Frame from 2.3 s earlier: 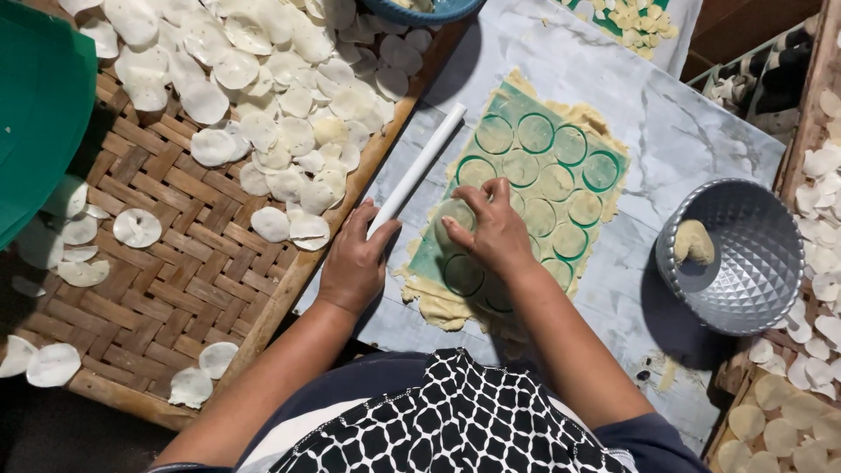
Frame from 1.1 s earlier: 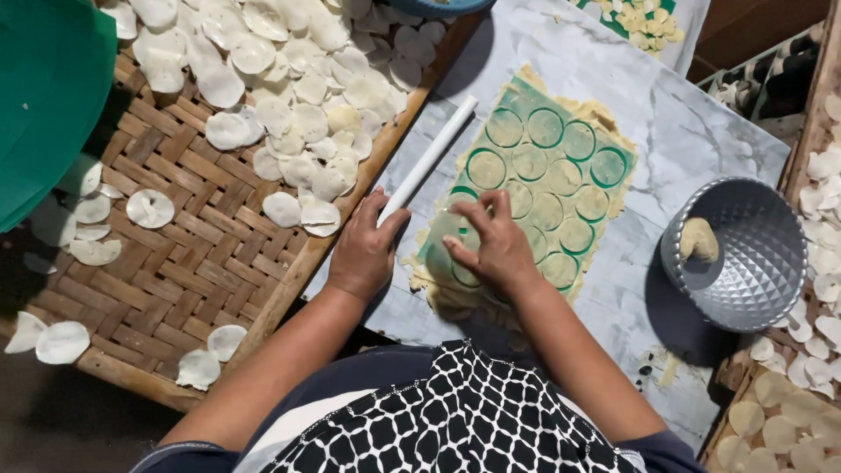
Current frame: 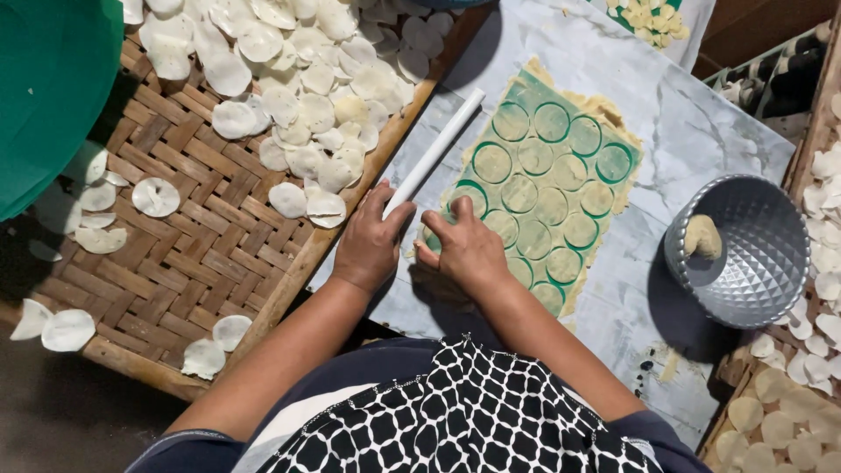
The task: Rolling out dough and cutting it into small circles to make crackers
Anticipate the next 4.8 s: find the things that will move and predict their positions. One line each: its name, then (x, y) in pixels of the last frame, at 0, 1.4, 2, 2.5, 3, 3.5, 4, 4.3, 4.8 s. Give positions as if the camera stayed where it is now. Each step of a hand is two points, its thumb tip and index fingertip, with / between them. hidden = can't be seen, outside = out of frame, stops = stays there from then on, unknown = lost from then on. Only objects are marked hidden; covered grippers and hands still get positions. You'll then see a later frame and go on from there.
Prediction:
clear plastic cup cutter: (435, 236) (661, 302) stops
wad of dough trimmings: hidden (421, 250) (449, 262) (490, 290) (528, 315) (579, 327) (572, 300) (591, 270) (626, 218)
left hand: (400, 217)/(413, 208) (390, 240)/(411, 216) (394, 243)/(418, 221) (389, 244)/(414, 222) (386, 245)/(415, 224) (383, 245)/(413, 224) (384, 240)/(412, 222) (385, 241)/(414, 222) (388, 246)/(409, 221)
right hand: (415, 243)/(428, 221) (414, 264)/(414, 252) (433, 275)/(439, 273) (478, 306)/(491, 293) (507, 328)/(538, 311) (563, 343)/(588, 319) (574, 303)/(575, 295) (575, 286)/(585, 271) (629, 232)/(634, 222)

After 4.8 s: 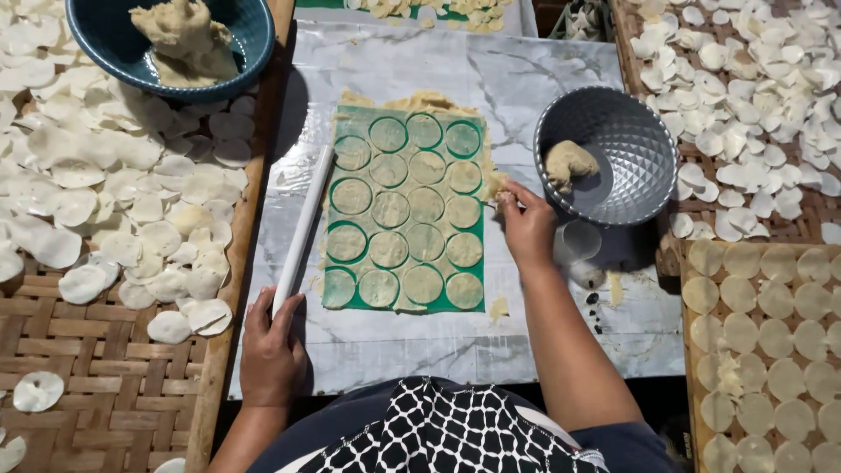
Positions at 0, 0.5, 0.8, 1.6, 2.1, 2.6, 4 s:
white rolling pin: (305, 226) (305, 226) (305, 228) (303, 229) (307, 232) (309, 234) (285, 233)
wad of dough trimmings: (495, 188) (473, 158) (500, 151) (492, 121) (463, 101) (412, 101) (351, 110)
right hand: (505, 199)/(505, 187) (480, 172)/(474, 155) (514, 151)/(511, 141) (494, 136)/(504, 115) (468, 111)/(490, 82) (413, 117)/(420, 80) (361, 134)/(347, 90)

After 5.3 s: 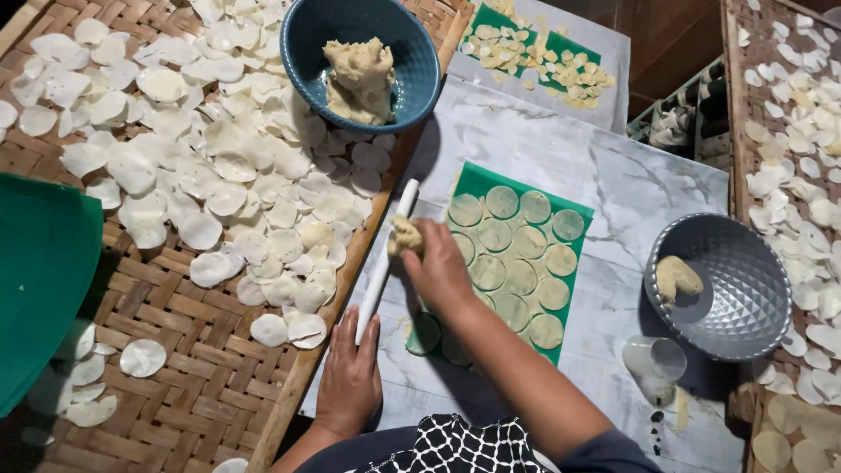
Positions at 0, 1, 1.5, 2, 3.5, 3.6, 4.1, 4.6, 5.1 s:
wad of dough trimmings: (403, 236) (385, 326) (399, 314) (431, 236) (416, 201) (445, 196) (461, 208) (503, 175) (451, 174)
right hand: (411, 253)/(413, 227) (416, 339)/(399, 319) (429, 320)/(412, 300) (445, 253)/(442, 223) (430, 226)/(418, 213) (447, 212)/(445, 192) (455, 230)/(465, 200) (520, 175)/(523, 160) (459, 181)/(454, 167)

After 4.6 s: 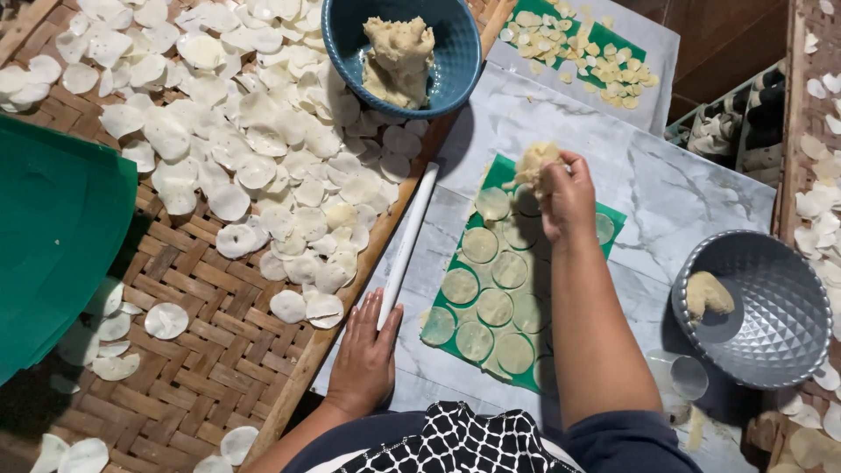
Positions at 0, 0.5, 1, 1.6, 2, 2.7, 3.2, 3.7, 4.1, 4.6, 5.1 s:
wad of dough trimmings: (535, 166) (479, 161) (479, 187) (513, 208) (547, 214) (646, 343) (637, 335) stops
right hand: (551, 167)/(556, 152) (487, 169)/(483, 155) (485, 203)/(477, 191) (511, 210)/(516, 209) (543, 222)/(546, 219) (584, 290)/(587, 272) (531, 236)/(535, 243) (518, 270)/(520, 261) (542, 262)/(550, 262) (540, 249)/(544, 253) (603, 279)/(602, 269)

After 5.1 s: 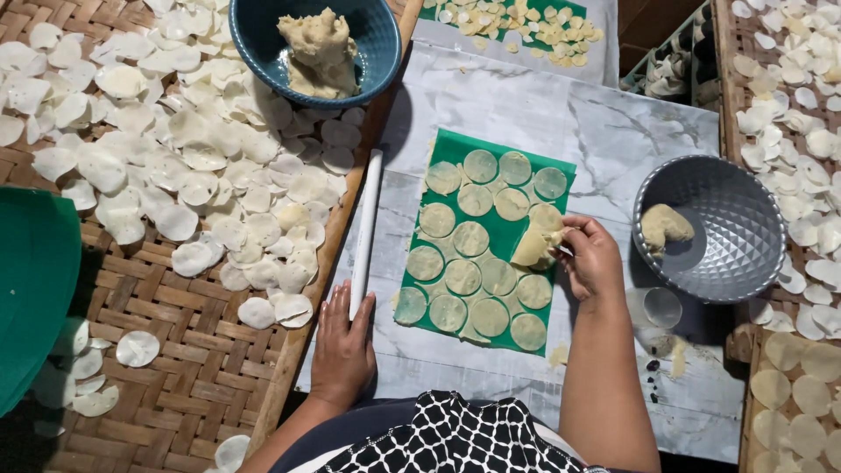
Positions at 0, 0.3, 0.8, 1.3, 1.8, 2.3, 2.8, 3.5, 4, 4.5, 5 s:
left hand: (366, 333)/(370, 294) (371, 328)/(365, 288) (375, 327)/(367, 290) (375, 325)/(368, 290) (379, 322)/(369, 291) stops
right hand: (568, 232)/(565, 222) (507, 213)/(501, 206) (546, 208)/(542, 211) (547, 226)/(554, 224) (527, 271)/(528, 255) (558, 265)/(562, 251) (606, 269)/(613, 266) (524, 305)/(522, 293) (557, 294)/(548, 287) (541, 302)/(548, 294) (630, 264)/(631, 260)

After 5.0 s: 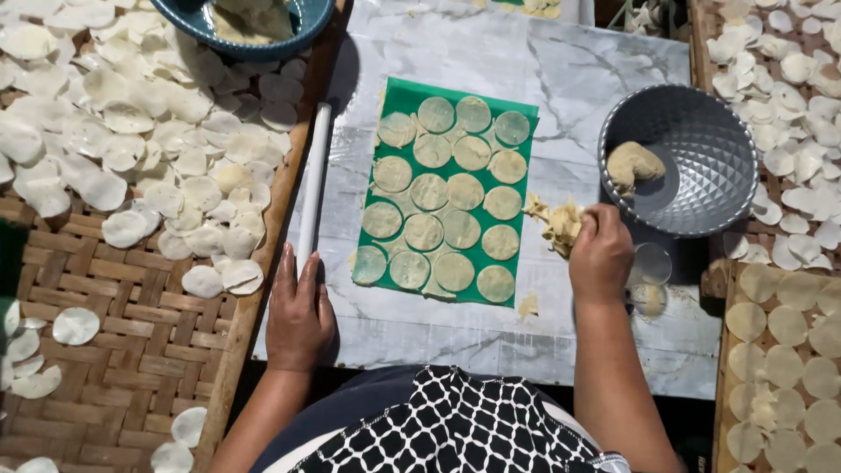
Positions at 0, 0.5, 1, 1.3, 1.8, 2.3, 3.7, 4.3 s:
right hand: (586, 219)/(586, 214) (439, 299)/(442, 288) (448, 258)/(449, 253) (472, 231)/(456, 224) (445, 256)/(453, 246) (441, 217)/(447, 214) (462, 143)/(466, 138) (551, 133)/(539, 122)

